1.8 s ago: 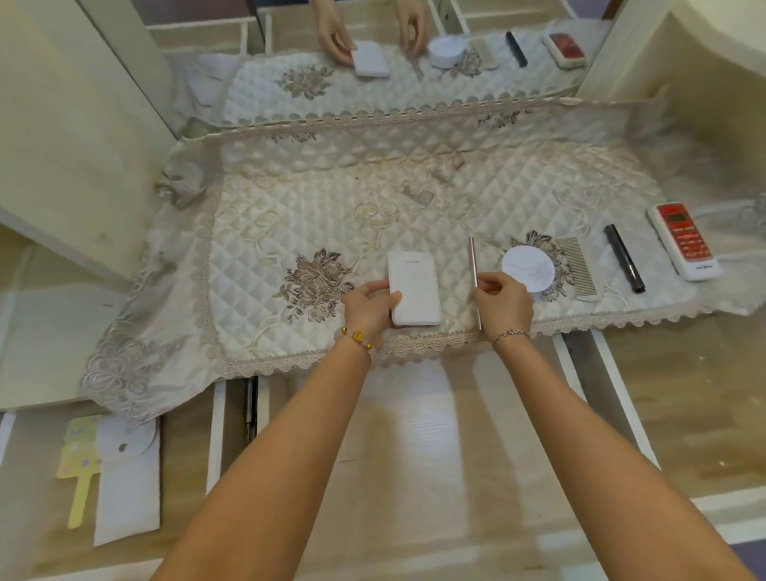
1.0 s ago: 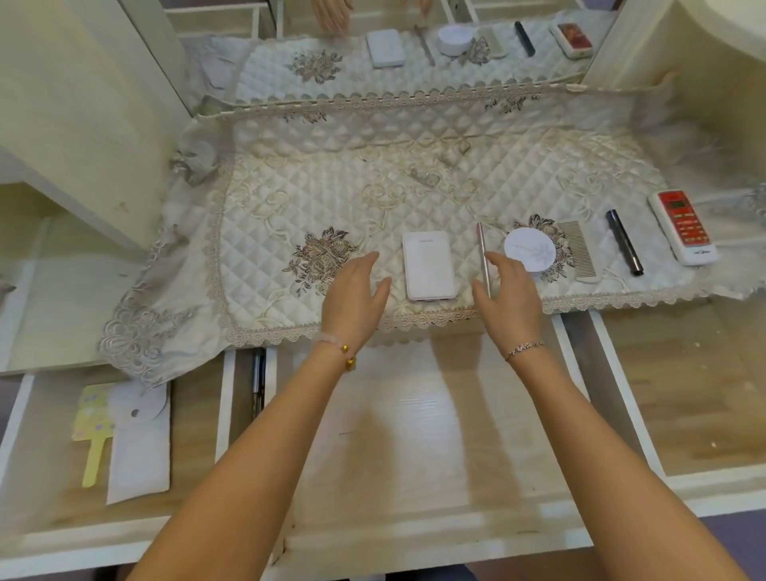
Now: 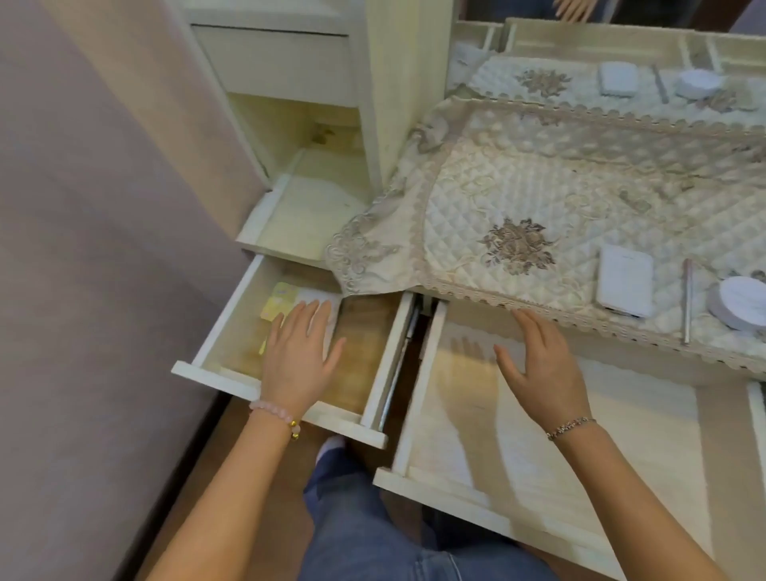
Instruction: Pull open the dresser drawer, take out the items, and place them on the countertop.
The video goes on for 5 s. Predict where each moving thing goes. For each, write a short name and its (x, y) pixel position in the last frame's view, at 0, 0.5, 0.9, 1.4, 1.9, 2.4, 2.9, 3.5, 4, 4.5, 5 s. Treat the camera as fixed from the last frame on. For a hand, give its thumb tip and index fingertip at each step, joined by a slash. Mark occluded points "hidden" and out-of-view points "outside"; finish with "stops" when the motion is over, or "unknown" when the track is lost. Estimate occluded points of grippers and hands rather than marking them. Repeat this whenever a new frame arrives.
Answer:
yellow hand mirror: (280, 304) (280, 304) (280, 304) (280, 304) (285, 311) (284, 314) (271, 295) (346, 256) (434, 224) (442, 226) (442, 227)
beige snap pouch: (318, 314) (318, 314) (318, 314) (318, 314) (312, 332) (313, 336) (317, 344) (404, 308) (498, 248) (506, 245) (508, 246)
left hand: (341, 337)/(322, 313) (241, 313)/(239, 295) (246, 323)/(253, 302) (279, 329)/(272, 324) (280, 335)/(271, 333) (275, 332)/(272, 327) (252, 321)/(255, 310) (328, 284)/(329, 272) (424, 245)/(421, 238) (439, 244)/(431, 236) (412, 247)/(411, 224)
right hand: (497, 346)/(514, 311) (351, 333)/(373, 305) (322, 339)/(345, 316) (309, 342)/(335, 334) (310, 345)/(327, 348) (317, 341)/(333, 344) (322, 351)/(336, 351) (411, 320)/(425, 321) (507, 260)/(520, 259) (514, 254)/(523, 253) (509, 268)/(540, 245)

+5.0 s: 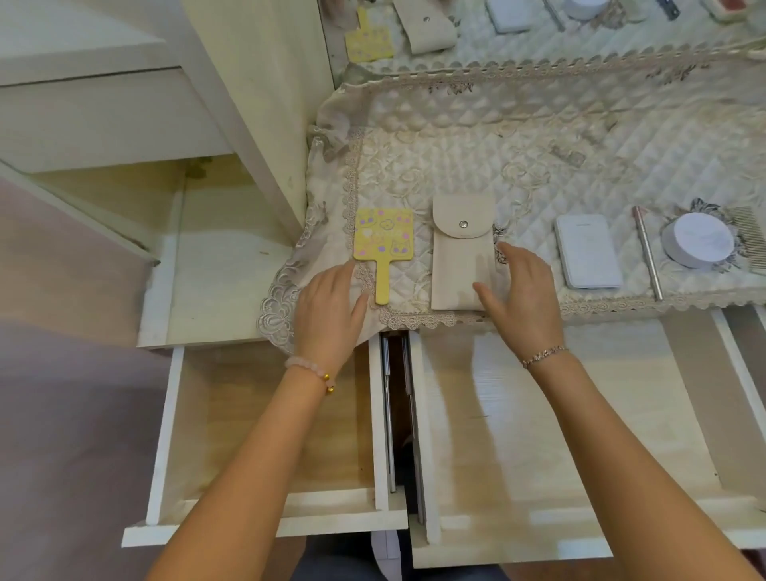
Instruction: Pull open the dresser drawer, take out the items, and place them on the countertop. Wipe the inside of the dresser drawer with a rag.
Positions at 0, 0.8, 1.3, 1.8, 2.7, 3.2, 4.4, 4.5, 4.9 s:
left hand: (364, 292)/(352, 264) (183, 453)/(141, 412) outside unknown
right hand: (478, 283)/(501, 247) (326, 373)/(344, 303) outside unknown

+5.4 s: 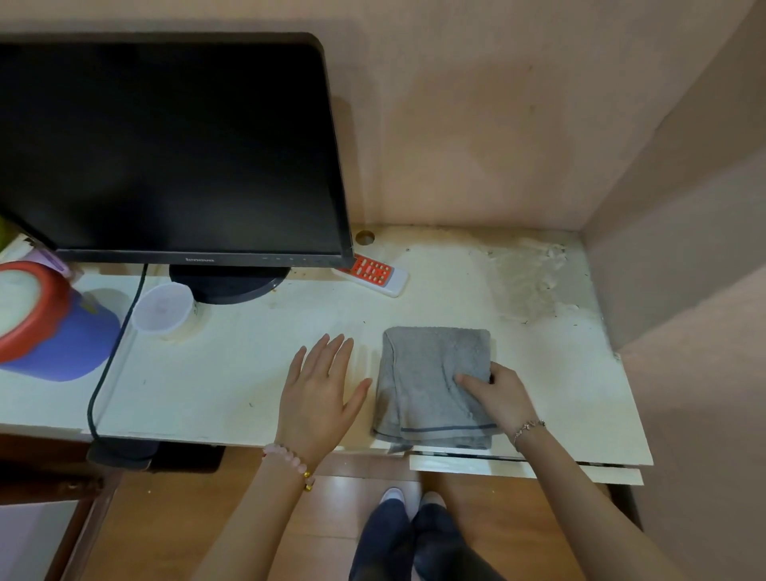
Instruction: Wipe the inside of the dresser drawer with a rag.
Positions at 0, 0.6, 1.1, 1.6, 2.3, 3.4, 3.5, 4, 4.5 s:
gray rag: (434, 386) (525, 348) (667, 411) outside hidden hidden hidden hidden hidden
left hand: (366, 369)/(346, 352) (401, 316)/(384, 275) (520, 326)/(507, 276) outside/(738, 504) unknown
right hand: (457, 372)/(462, 375) (542, 320)/(538, 318) (721, 388)/(705, 389) outside unknown

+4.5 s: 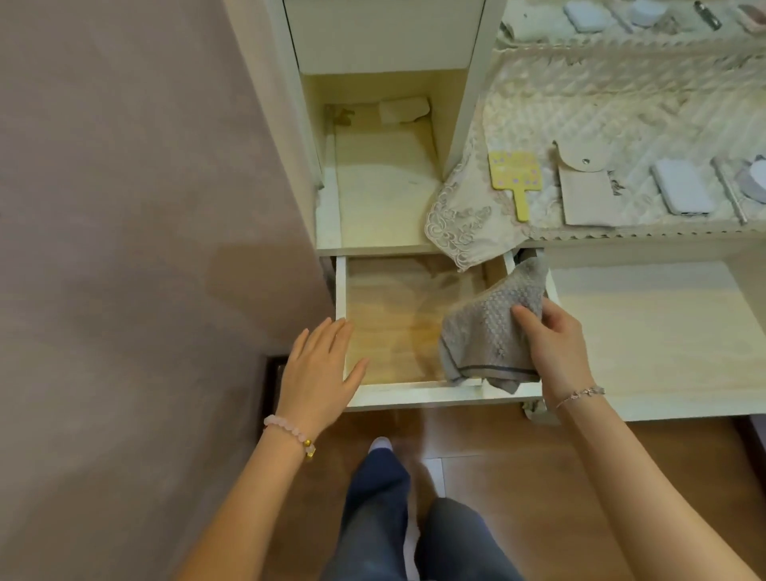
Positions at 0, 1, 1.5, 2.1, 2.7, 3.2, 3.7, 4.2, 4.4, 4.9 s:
gray rag: (492, 332) (431, 329) (436, 324) (460, 297) (380, 300) (448, 300) (438, 320) (387, 349) (419, 341) (449, 339)
left hand: (367, 354)/(349, 324) (360, 313)/(338, 275) (357, 304)/(337, 269) (356, 301)/(338, 271) (356, 301)/(338, 270) (355, 301)/(339, 271) (347, 298)/(339, 273) stops
right hand: (515, 305)/(506, 312) (439, 320)/(445, 290) (419, 331)/(428, 301) (451, 291)/(462, 267) (355, 291)/(356, 269) (431, 296)/(432, 274) (416, 317)/(419, 294) (379, 358)/(363, 340) (418, 352)/(403, 330) (439, 344)/(426, 323)

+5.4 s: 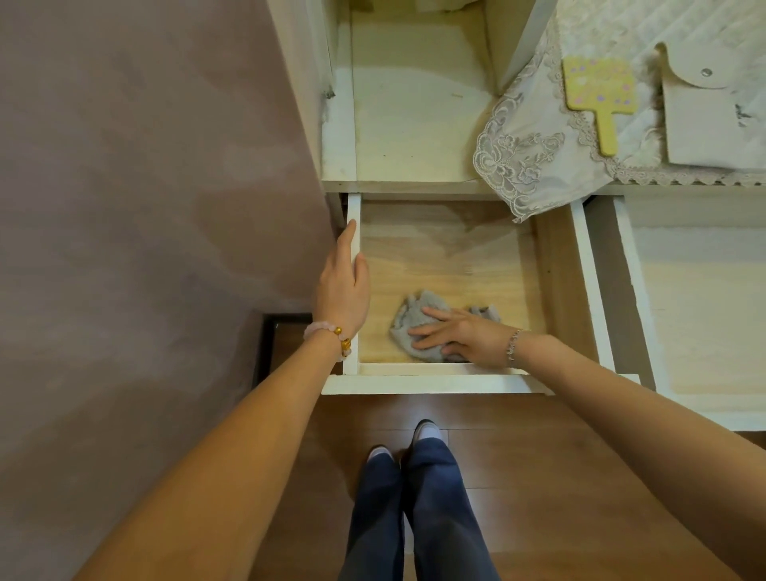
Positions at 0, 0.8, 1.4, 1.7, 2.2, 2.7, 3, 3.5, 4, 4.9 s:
gray rag: (433, 327) (443, 279) (454, 287) (499, 302) (705, 319) outside outside (707, 263) (618, 259) outside
left hand: (358, 250)/(351, 218) (357, 251)/(349, 216) (358, 249)/(349, 215) (363, 252)/(352, 216) (524, 288)/(510, 246) (697, 271)/(655, 238) (655, 248)/(606, 231) (634, 253)/(605, 241) stops
right hand: (438, 348)/(411, 340) (426, 281)/(420, 255) (445, 278)/(445, 254) (499, 276)/(494, 255) (717, 286)/(711, 257) outside outside (703, 255)/(691, 231) (603, 264)/(593, 238) outside

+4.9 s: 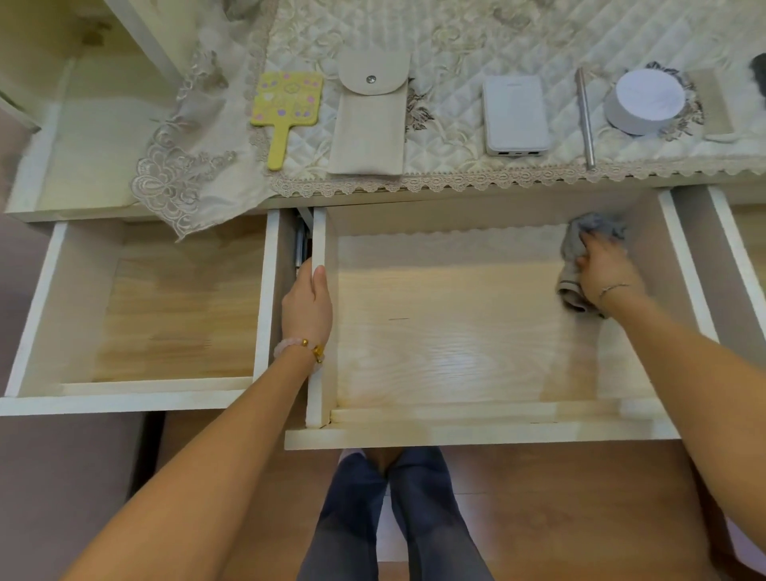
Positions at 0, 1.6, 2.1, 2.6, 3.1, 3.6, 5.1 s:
gray rag: (590, 261) (605, 330) (476, 337) (403, 365) (608, 338) (566, 328) outside
left hand: (318, 266)/(318, 258) (317, 266)/(319, 268) (318, 267)/(322, 267) (317, 266)/(320, 269) (315, 266)/(319, 264) (315, 268)/(319, 271) outside/(745, 251)
right hand: (582, 262)/(580, 235) (597, 338)/(590, 300) (468, 363)/(448, 339) (420, 386)/(388, 376) (607, 323)/(618, 289) (546, 329)/(544, 296) outside

